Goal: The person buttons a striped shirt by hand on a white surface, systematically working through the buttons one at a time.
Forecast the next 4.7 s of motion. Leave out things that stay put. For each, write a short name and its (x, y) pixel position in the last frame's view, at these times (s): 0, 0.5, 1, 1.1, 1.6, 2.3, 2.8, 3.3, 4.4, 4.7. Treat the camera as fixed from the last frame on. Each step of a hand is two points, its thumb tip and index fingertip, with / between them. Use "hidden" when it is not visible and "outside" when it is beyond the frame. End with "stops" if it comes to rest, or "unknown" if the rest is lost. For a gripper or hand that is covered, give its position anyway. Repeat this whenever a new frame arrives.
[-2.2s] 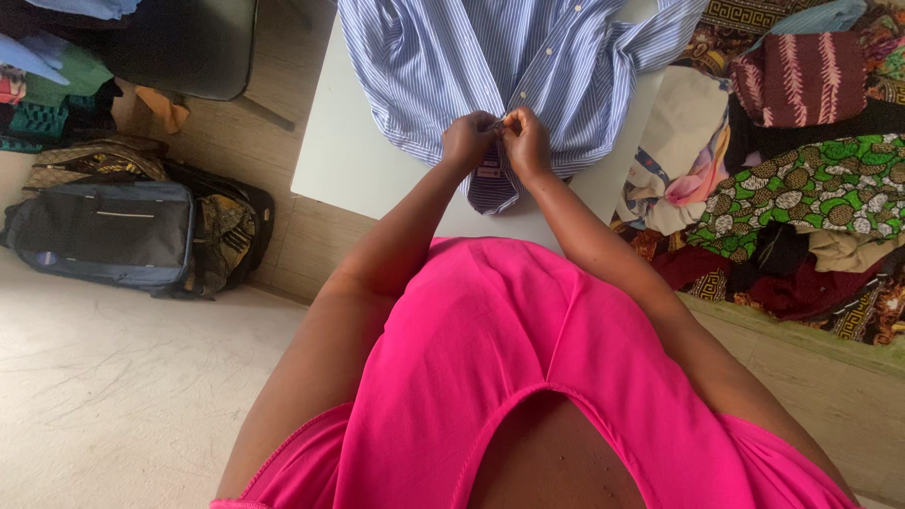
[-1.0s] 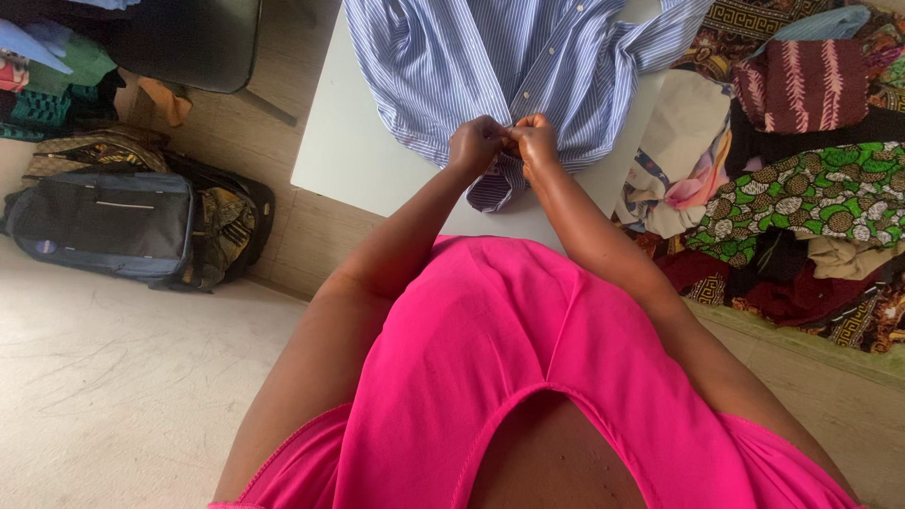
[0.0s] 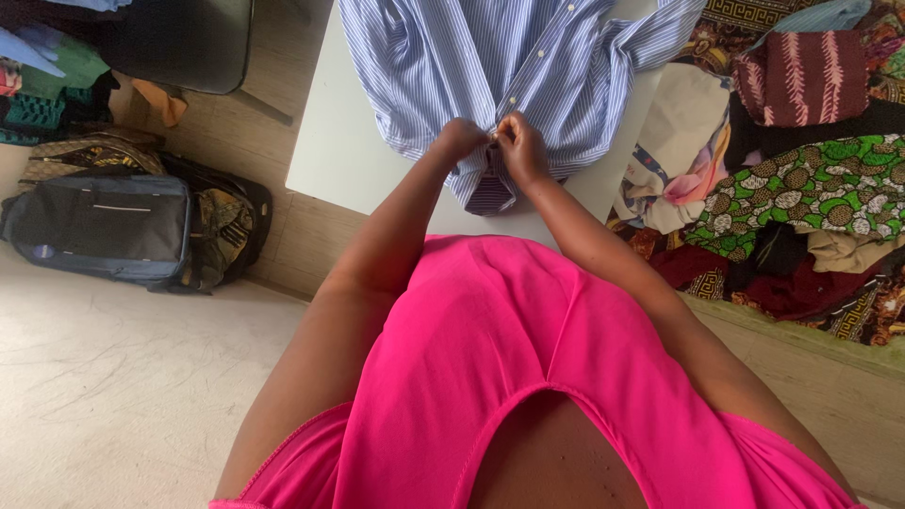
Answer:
left hand: (485, 143)/(481, 141) (495, 125)/(469, 113) (477, 124)/(471, 118) (475, 128)/(472, 120) (490, 130)/(492, 123) (487, 132)/(487, 120) (487, 130)/(486, 119) (492, 125)/(490, 123) (492, 122)/(490, 123) (487, 119)/(487, 124)
right hand: (499, 133)/(503, 131) (492, 149)/(496, 148) (506, 118)/(514, 120) (511, 118)/(517, 122) (506, 127)/(505, 123) (503, 119)/(500, 116) (502, 118)/(500, 113) (500, 120)/(496, 116) (501, 118)/(502, 110) (498, 116)/(502, 110)

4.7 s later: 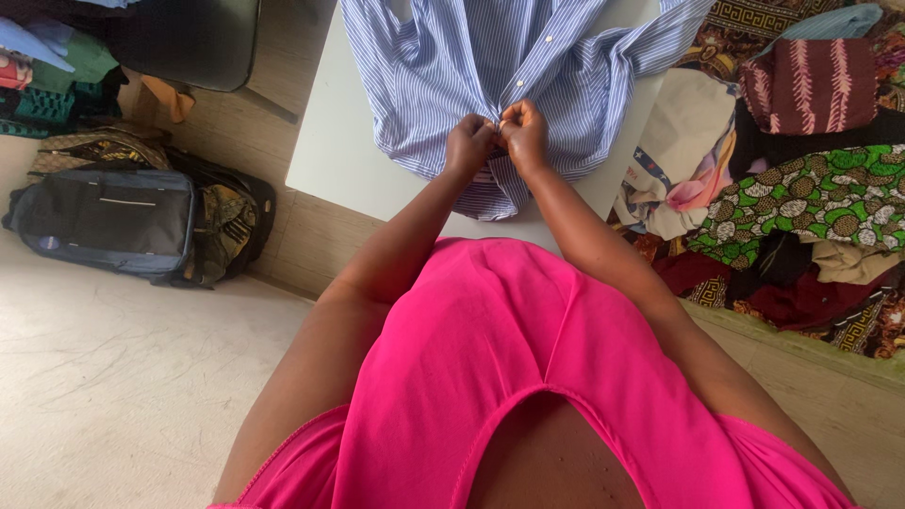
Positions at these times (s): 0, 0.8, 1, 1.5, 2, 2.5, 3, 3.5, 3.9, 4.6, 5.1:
left hand: (490, 124)/(491, 129) (487, 137)/(472, 141) (493, 121)/(470, 125) (491, 118)/(479, 123) (487, 135)/(484, 128) (486, 126)/(491, 121) (492, 122)/(495, 111) (489, 118)/(490, 106) (483, 105)/(488, 104) (490, 108)/(484, 107) (497, 111)/(491, 110)
right hand: (501, 122)/(506, 115) (499, 162)/(497, 161) (506, 125)/(513, 129) (508, 126)/(511, 126) (513, 126)/(515, 130) (509, 116)/(507, 113) (504, 107)/(504, 104) (501, 105)/(500, 103) stops

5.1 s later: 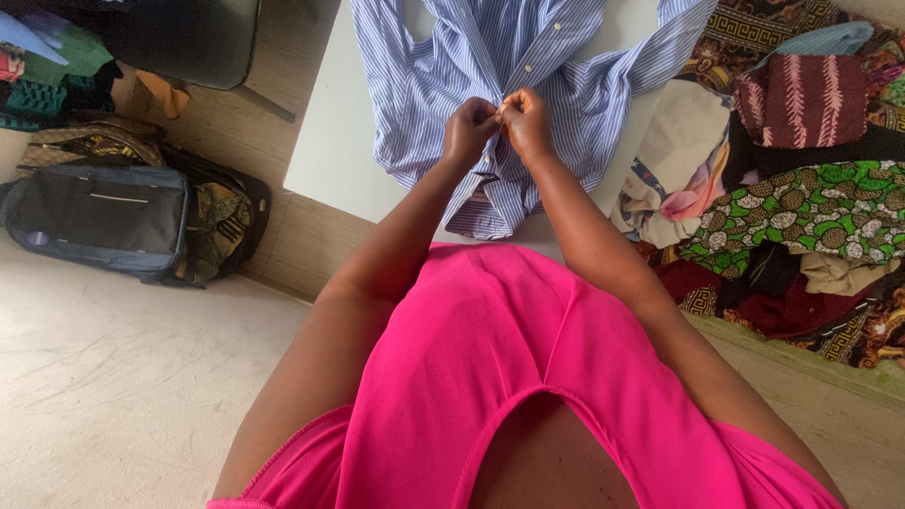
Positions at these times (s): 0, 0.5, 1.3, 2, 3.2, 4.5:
left hand: (500, 118)/(494, 116) (479, 126)/(480, 133) (479, 136)/(472, 135) (495, 121)/(487, 112) (492, 122)/(487, 116) (474, 126)/(466, 128)
right hand: (503, 107)/(503, 106) (491, 142)/(491, 141) (504, 139)/(506, 136) (508, 119)/(505, 115) (500, 114)/(502, 108) (524, 136)/(524, 130)

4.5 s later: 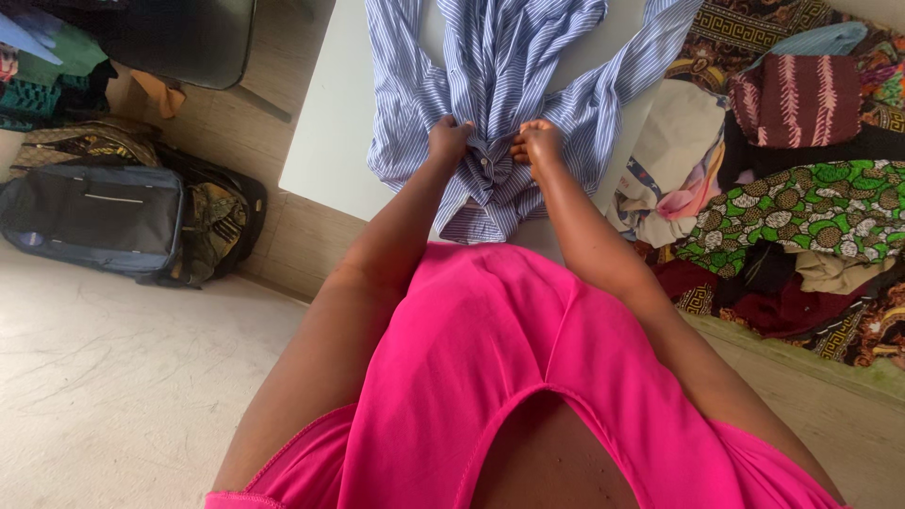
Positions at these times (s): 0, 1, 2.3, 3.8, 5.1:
left hand: (472, 123)/(464, 125) (477, 124)/(470, 123) (492, 124)/(483, 130) (494, 120)/(495, 114) (501, 116)/(500, 117)
right hand: (522, 133)/(522, 128) (522, 136)/(522, 128) (497, 125)/(499, 128) (507, 111)/(507, 107) (510, 112)/(513, 105)

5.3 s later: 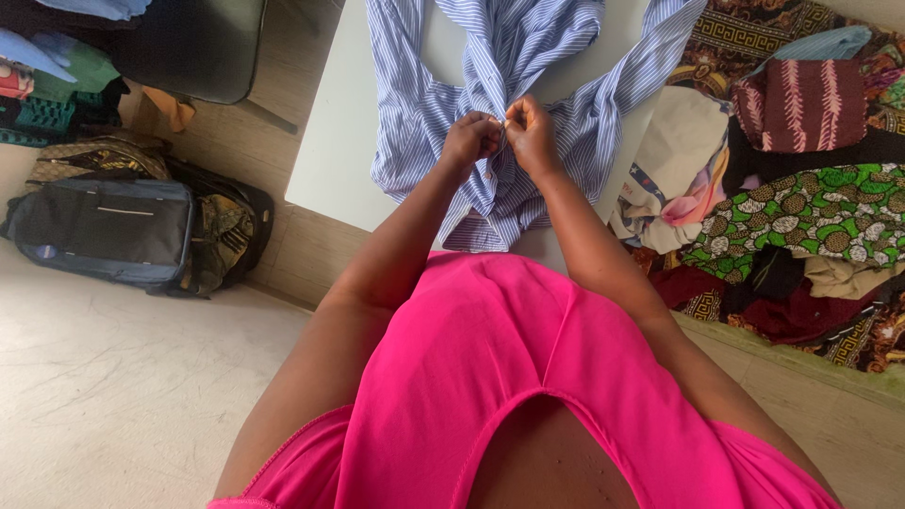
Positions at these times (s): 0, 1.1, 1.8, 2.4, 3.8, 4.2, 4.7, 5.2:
left hand: (494, 125)/(496, 125) (475, 111)/(473, 112) (507, 103)/(498, 70) (495, 122)/(484, 112) (506, 104)/(507, 107) (501, 107)/(507, 109) (501, 123)/(499, 119) (507, 127)/(504, 123)
right hand: (508, 120)/(511, 115) (536, 111)/(532, 116) (537, 87)/(540, 78) (531, 117)/(530, 113) (522, 109)/(526, 106) (519, 111)/(522, 108) (512, 120)/(513, 115) (512, 119)/(517, 114)

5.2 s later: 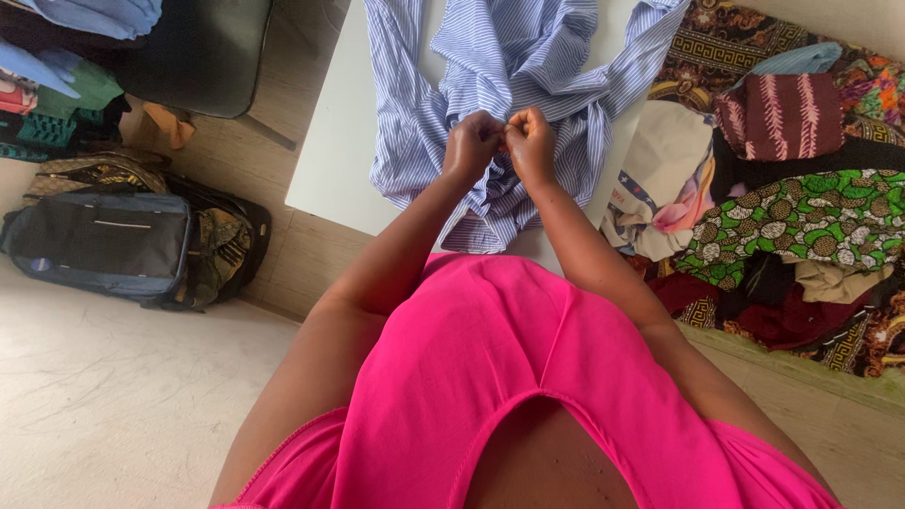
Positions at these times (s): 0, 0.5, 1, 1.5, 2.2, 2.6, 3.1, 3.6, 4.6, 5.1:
left hand: (501, 135)/(498, 131) (508, 136)/(506, 130) (513, 134)/(507, 129) (515, 133)/(507, 131) (507, 126)/(504, 122) (511, 132)/(504, 130) (512, 138)/(508, 136) (509, 131)/(504, 127) (473, 140)/(479, 156) (465, 113)/(455, 104)
right hand: (506, 127)/(511, 123) (512, 125)/(518, 119) (520, 122)/(526, 117) (516, 123)/(523, 118) (516, 121)/(519, 117) (517, 121)/(524, 117) (522, 128)/(531, 118) (520, 124)/(528, 115) (542, 136)/(537, 144) (553, 104)/(557, 112)

